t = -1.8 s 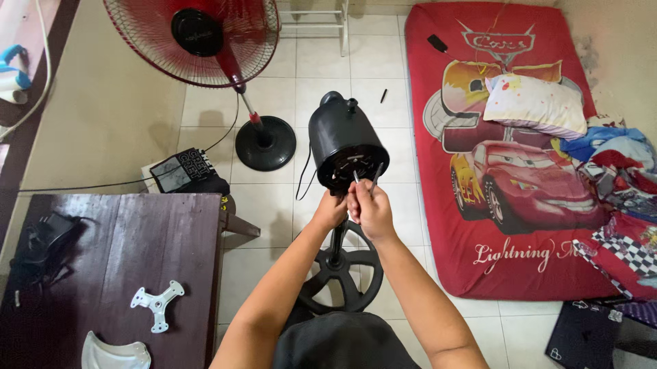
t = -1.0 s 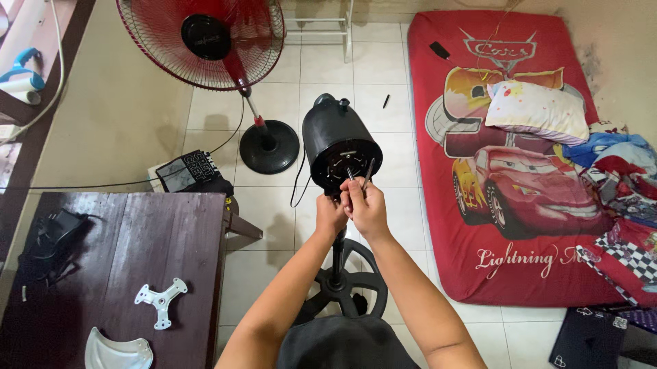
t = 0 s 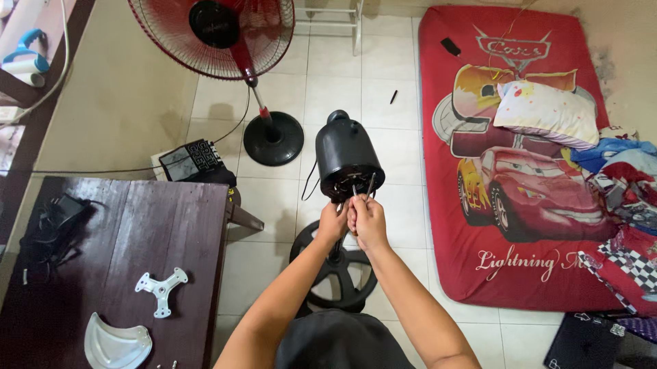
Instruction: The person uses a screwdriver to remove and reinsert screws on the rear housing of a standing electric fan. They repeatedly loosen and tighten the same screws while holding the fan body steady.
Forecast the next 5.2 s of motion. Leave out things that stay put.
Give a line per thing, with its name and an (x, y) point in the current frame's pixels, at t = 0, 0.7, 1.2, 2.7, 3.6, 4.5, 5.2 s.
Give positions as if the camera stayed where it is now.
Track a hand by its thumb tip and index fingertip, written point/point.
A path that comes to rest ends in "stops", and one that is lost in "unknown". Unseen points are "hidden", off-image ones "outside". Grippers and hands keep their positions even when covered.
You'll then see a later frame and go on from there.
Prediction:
black standing fan without blades: (347, 166) (343, 184) (345, 191) (321, 171) stops
amber-handled screwdriver: (370, 189) (358, 223) (358, 231) (254, 296) (162, 333) (272, 264) (315, 267)
small silver screw: hidden hidden hidden hidden (143, 366) (253, 274) (303, 235)
left hand: (349, 200)/(347, 199) (318, 192)/(337, 192) (322, 201)/(336, 201) (243, 319)/(239, 309) outside/(149, 368) (252, 282)/(252, 277) (298, 231)/(300, 231)
right hand: (355, 197)/(352, 207) (350, 220)/(348, 227) (348, 230)/(347, 238) (250, 306)/(258, 304) (173, 336)/(166, 337) (266, 275)/(265, 274) (310, 266)/(308, 258)

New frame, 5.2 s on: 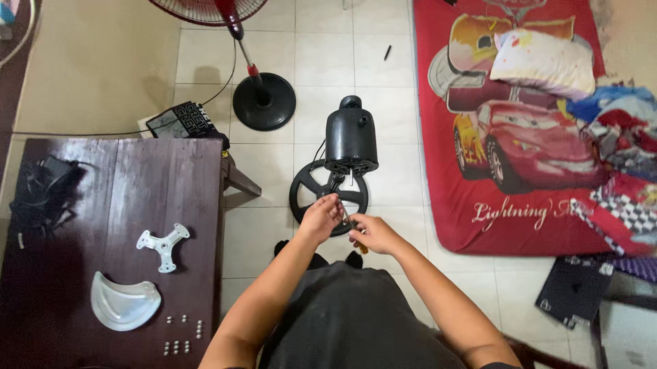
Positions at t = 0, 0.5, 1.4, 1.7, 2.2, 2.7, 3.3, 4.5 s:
amber-handled screwdriver: (355, 234) (336, 213) (342, 186) (345, 188) (344, 183) stops
small silver screw: (338, 202) (329, 181) (339, 164) (340, 164) (341, 161) (340, 160) (338, 162) hidden
left hand: (332, 198)/(334, 198) (324, 176)/(325, 178) (335, 163)/(339, 165) (336, 163)/(340, 164) (337, 164)/(341, 161) (335, 159)/(339, 162) (334, 160)/(336, 163) (320, 161)/(326, 162)
right hand: (351, 232)/(346, 224) (331, 212)/(331, 201) (335, 194)/(340, 190) (337, 193)/(342, 191) (338, 187)/(343, 194) (335, 187)/(342, 189) (334, 187)/(342, 188) (342, 183)/(341, 186)

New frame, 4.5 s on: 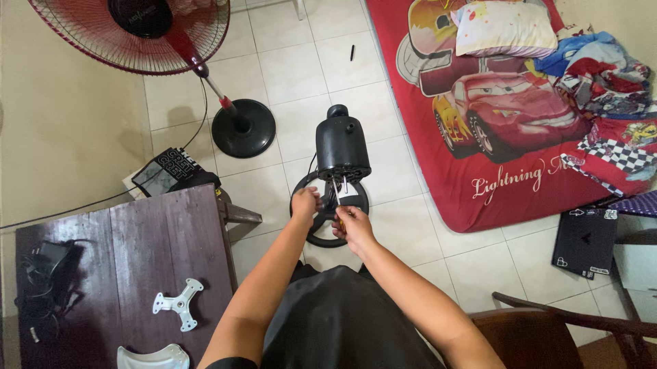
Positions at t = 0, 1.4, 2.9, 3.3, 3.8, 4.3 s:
left hand: (310, 189)/(317, 188) (320, 160)/(336, 173) stops

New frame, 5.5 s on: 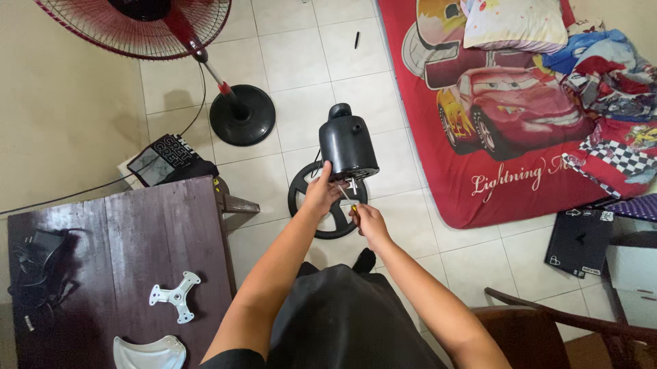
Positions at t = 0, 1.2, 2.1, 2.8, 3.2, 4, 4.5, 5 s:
amber-handled screwdriver: (352, 206) (370, 199) (344, 219) (341, 218) (341, 219) (341, 222) (338, 219) (339, 212)
left hand: (326, 163)/(340, 176) (335, 200)/(336, 197) (329, 187)/(332, 187) (328, 190)/(333, 191) (326, 190)/(330, 192) (329, 185)/(330, 187) (328, 184)/(331, 184) (329, 181)/(331, 182)
right hand: (359, 204)/(353, 215) (361, 200)/(361, 199) (341, 225)/(341, 221) (345, 223)/(338, 222) (346, 222)/(338, 221) (345, 214)/(337, 216) (342, 212)/(335, 213) (336, 214)/(339, 215)

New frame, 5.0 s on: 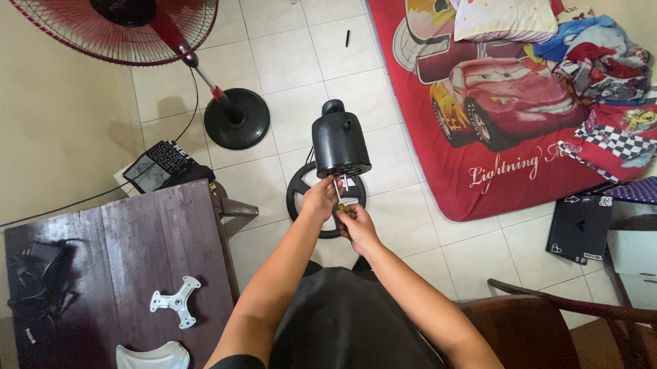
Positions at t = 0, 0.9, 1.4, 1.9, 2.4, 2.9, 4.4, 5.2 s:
left hand: (330, 178)/(332, 179) (335, 192)/(341, 197) (337, 189)/(338, 194) (340, 187)/(336, 194) (317, 154)/(327, 174) (327, 156)/(335, 167) stops

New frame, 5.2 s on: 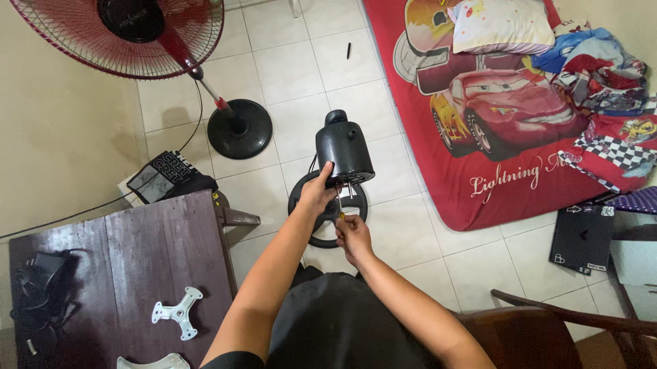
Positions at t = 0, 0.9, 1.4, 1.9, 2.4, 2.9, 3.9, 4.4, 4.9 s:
right hand: (339, 219)/(340, 220) (347, 217)/(339, 221) (345, 212)/(344, 213) (346, 214)/(346, 216) (353, 211)/(343, 216) (347, 215)/(349, 217) (350, 213)/(345, 218) (348, 213)/(354, 213) (347, 212)/(339, 218)

